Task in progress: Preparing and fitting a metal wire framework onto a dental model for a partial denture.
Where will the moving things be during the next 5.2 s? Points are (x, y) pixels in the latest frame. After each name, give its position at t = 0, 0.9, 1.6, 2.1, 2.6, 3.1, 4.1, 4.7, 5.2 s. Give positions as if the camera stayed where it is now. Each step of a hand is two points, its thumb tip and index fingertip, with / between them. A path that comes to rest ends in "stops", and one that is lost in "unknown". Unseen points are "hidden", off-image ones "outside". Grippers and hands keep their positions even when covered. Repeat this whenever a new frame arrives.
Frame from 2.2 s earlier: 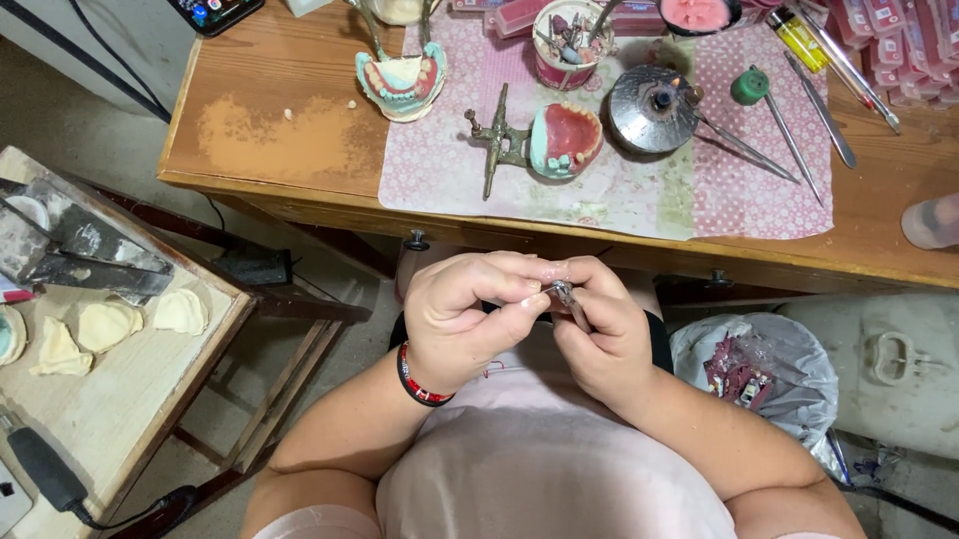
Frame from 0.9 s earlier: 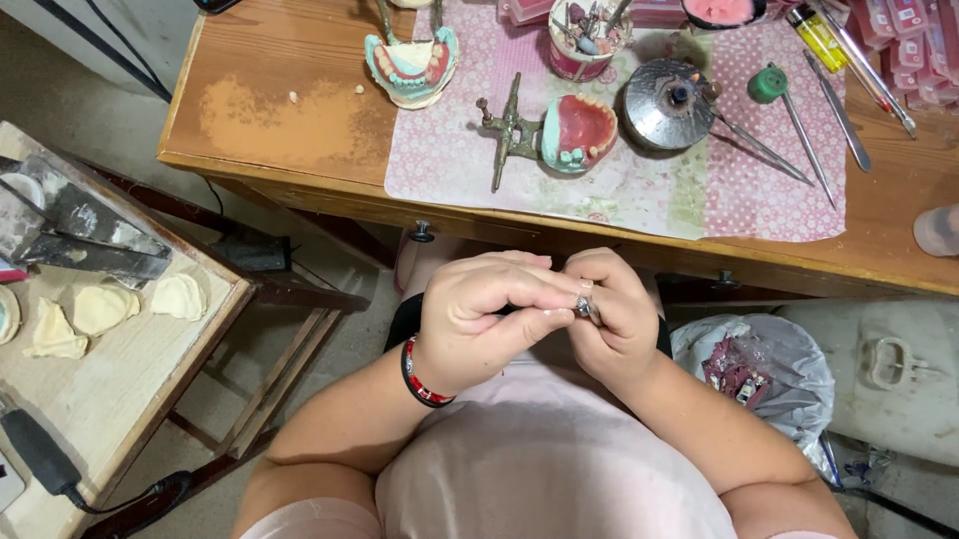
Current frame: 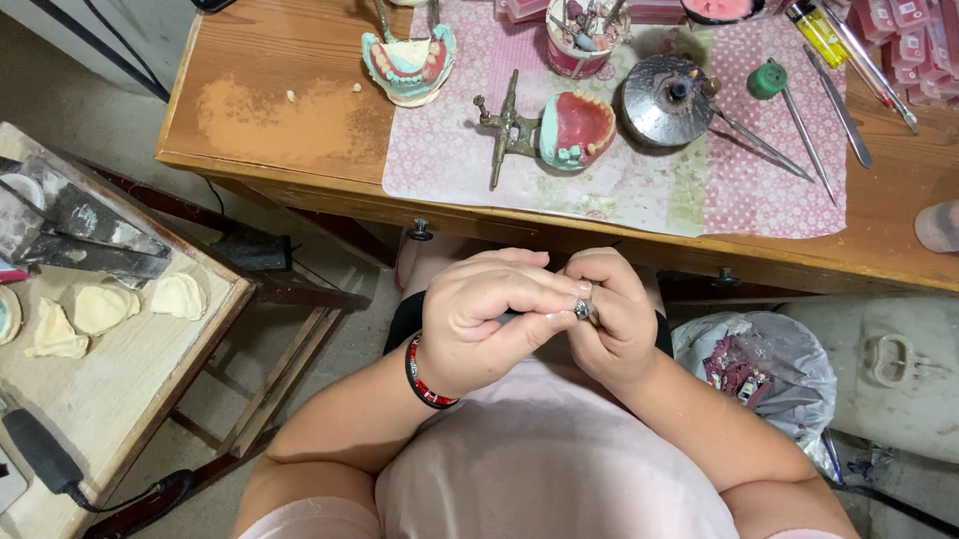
steel pliers: (586, 311) (584, 306) (649, 303) (632, 353) (609, 288) (582, 305) (576, 306) (574, 303) (572, 312)
small piece of metal wire: (577, 305) hidden (579, 301) (578, 312) (537, 275) (536, 269) (530, 266) (537, 269) (529, 271)
left hand: (574, 311)/(573, 308) (568, 309)/(574, 305) (572, 299)/(577, 296) (568, 317)/(571, 309) (536, 284)/(530, 281) (534, 278)/(529, 279) (527, 276)/(525, 279) (541, 283)/(537, 246) (531, 280)/(539, 258)
right hand: (566, 298)/(566, 308) (565, 307)/(553, 301) (582, 298)/(594, 288) (582, 313)/(590, 317) (582, 335)/(555, 310) (581, 352)/(533, 308) (582, 340)/(542, 323) (579, 324)/(543, 320) (572, 334)/(545, 347)

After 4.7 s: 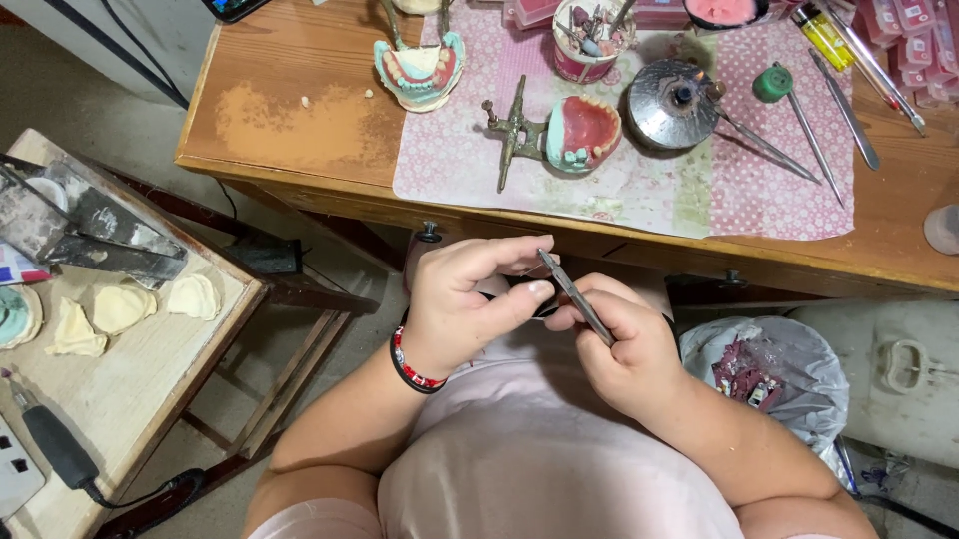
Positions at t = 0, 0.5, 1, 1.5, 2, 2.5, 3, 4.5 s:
steel pliers: (580, 302) (578, 311) (584, 336) (587, 318) (596, 318) (638, 297) (888, 160) (873, 165)
small piece of metal wire: (544, 271) (536, 272) (539, 307) (531, 290) (529, 299) (564, 285) (582, 237) (590, 238)
left hand: (548, 284)/(544, 248) (537, 281)/(546, 260) (543, 315)/(543, 301) (530, 302)/(536, 295) (523, 307)/(528, 309) (550, 291)/(555, 293) (572, 247)/(570, 245) (582, 253)/(581, 238)
right hand: (586, 325)/(550, 322) (579, 336)/(551, 348) (580, 365)/(577, 390) (595, 343)/(579, 361) (617, 339)/(603, 354) (657, 319)/(623, 318) (868, 186)/(887, 192) (603, 236)/(594, 237)

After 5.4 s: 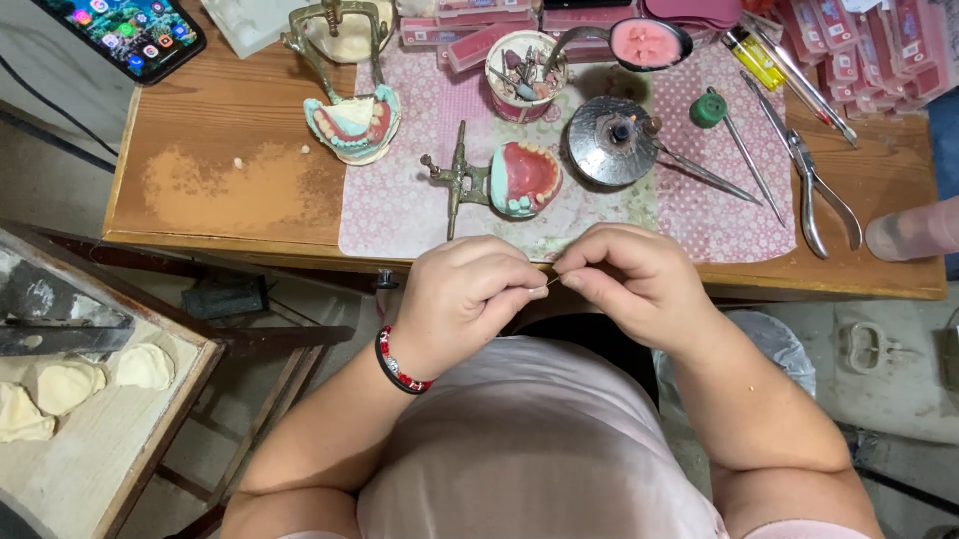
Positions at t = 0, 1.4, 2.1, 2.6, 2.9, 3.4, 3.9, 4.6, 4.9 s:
upper denture model on brass articulator half: (511, 180) (511, 205) stops
left hand: (542, 281)/(546, 285) (509, 245)/(511, 224) (511, 248)/(508, 222) (514, 242)/(510, 223) (513, 242)/(509, 223) (507, 244)/(505, 221) (509, 245)/(508, 226) (511, 247)/(511, 225) (510, 244)/(512, 218)
right hand: (565, 275)/(562, 274) (533, 227)/(533, 224) (543, 218)/(534, 213) (547, 226)/(521, 208) (541, 225)/(522, 204) (534, 238)/(522, 208) (534, 238)/(525, 209) (532, 238)/(521, 216) (525, 242)/(524, 236)

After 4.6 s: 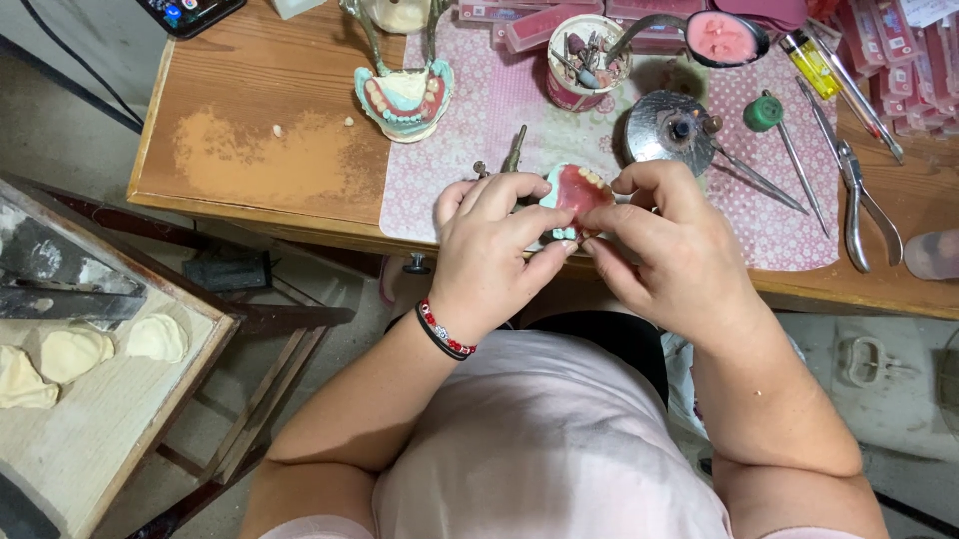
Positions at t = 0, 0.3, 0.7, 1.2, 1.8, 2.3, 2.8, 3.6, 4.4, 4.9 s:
small piece of metal wire: hidden hidden (647, 335) (633, 332) (650, 352) (680, 368) (769, 382) (774, 371) (783, 379) (800, 382)
wooden tool drawer: hidden hidden (800, 313) (778, 313) (780, 382) stops
red and black wire cutters: hidden hidden hidden hidden (735, 338) (776, 356) (756, 389) (764, 390) (760, 388) (763, 377)
left hand: (567, 243)/(570, 220) (567, 241)/(572, 214) (637, 332)/(636, 327) (622, 335)/(622, 339) (642, 352)/(641, 352) (670, 367)/(672, 365) (745, 387)/(759, 382) (752, 379)/(761, 377) (762, 387)/(769, 383) (783, 382)/(799, 386)
right hand: (595, 236)/(586, 213) (591, 240)/(592, 234) (666, 336)/(653, 330) (750, 327)/(733, 304) (759, 387)/(774, 389) (782, 388)/(796, 391) (722, 434)/(700, 405) (750, 431)/(722, 408) (730, 410)/(760, 332) (696, 365)/(700, 356)

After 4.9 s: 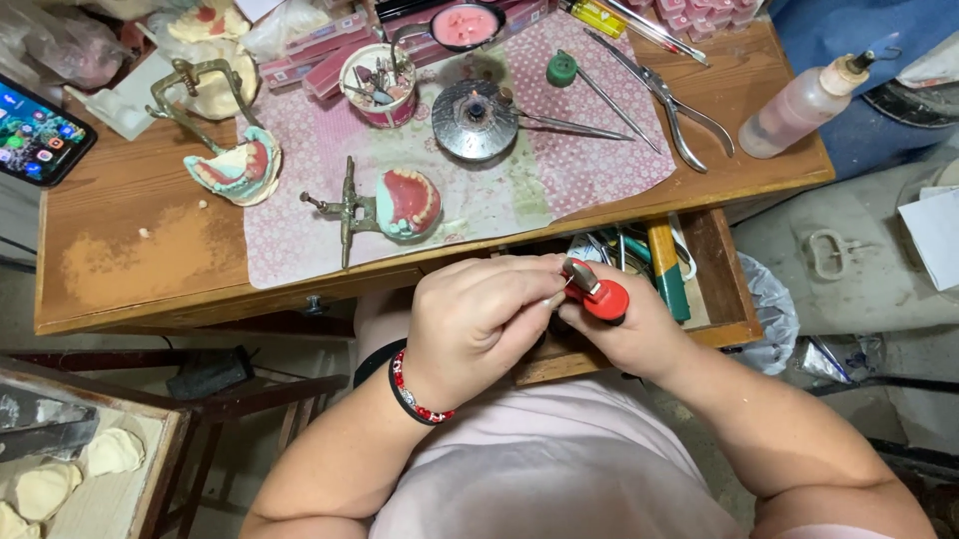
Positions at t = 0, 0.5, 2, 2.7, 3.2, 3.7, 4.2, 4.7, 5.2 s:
steel pliers: (682, 114) (682, 114) (675, 117) (487, 321) (482, 337) (486, 342) (494, 346) (488, 345) (483, 350)
small piece of metal wire: (566, 284) hidden (465, 322) (452, 317) (457, 332) (462, 340) (472, 344) (465, 340) (455, 345)
left hand: (552, 290)/(568, 288) (485, 291)/(490, 301) (452, 332)/(458, 332) (429, 330)/(431, 327) (431, 344)/(433, 341) (435, 352)/(439, 346) (446, 355)/(450, 350) (452, 357)/(439, 339) (442, 352)/(435, 350)
right hand: (552, 306)/(554, 298) (611, 315)/(612, 261) (675, 157)/(703, 147) (484, 334)/(454, 333) (477, 337)/(459, 349) (475, 341)/(466, 356) (477, 341)/(478, 365) (468, 344)/(490, 366) (469, 341)/(485, 371)

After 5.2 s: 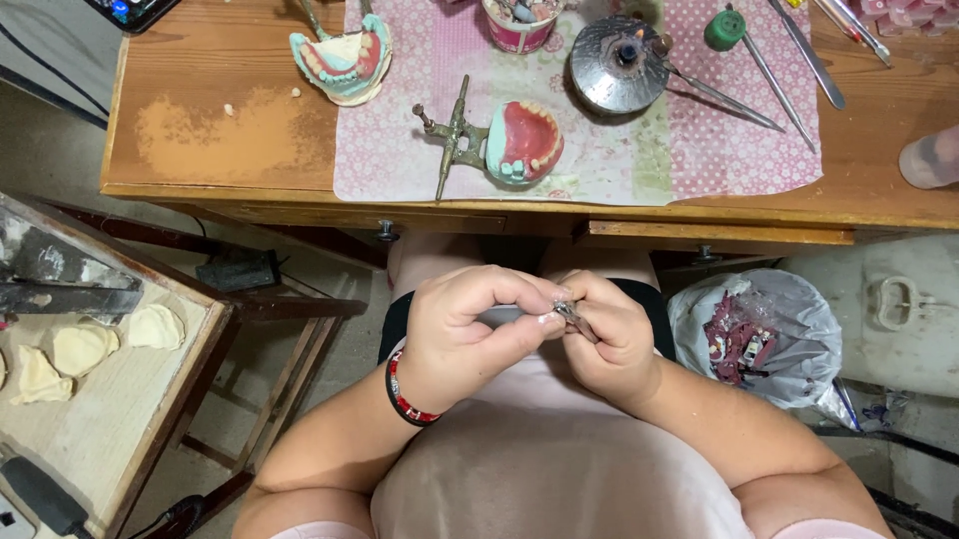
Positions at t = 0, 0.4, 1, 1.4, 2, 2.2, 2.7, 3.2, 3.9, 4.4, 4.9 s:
steel pliers: (577, 320) (584, 344) (591, 375) (596, 384) (607, 367) (606, 337) (898, 19) outside stops
small piece of metal wire: (554, 308) (564, 339) (571, 377) (576, 383) (587, 370) (572, 341) hidden hidden hidden hidden hidden
upper denture model on brass articulator half: (509, 144) (509, 144) (509, 144) (509, 144) (509, 144) (509, 144) (509, 144) (511, 135) (508, 105) stops
thin metal wax spatula: (725, 97) (725, 97) (725, 97) (725, 97) (725, 97) (725, 97) (725, 97) (725, 97) (739, 118) (724, 81) (726, 76)
left hand: (554, 314)/(547, 310) (558, 341)/(558, 330) (570, 379)/(579, 368) (588, 393)/(584, 382) (589, 374)/(583, 373) (569, 337)/(564, 337) (491, 167)/(491, 172) (501, 181)/(495, 182) (508, 155)/(498, 173) (513, 156)/(510, 161) (508, 157)/(503, 171)
right hand: (559, 307)/(569, 342) (543, 349)/(559, 378) (571, 413)/(594, 431) (582, 411)/(610, 422) (599, 390)/(612, 411) (572, 360)/(572, 388) (835, 83)/(857, 99) (818, 49)/(828, 57) (705, 87)/(740, 73) (753, 60)/(705, 55) (747, 50)/(711, 54)

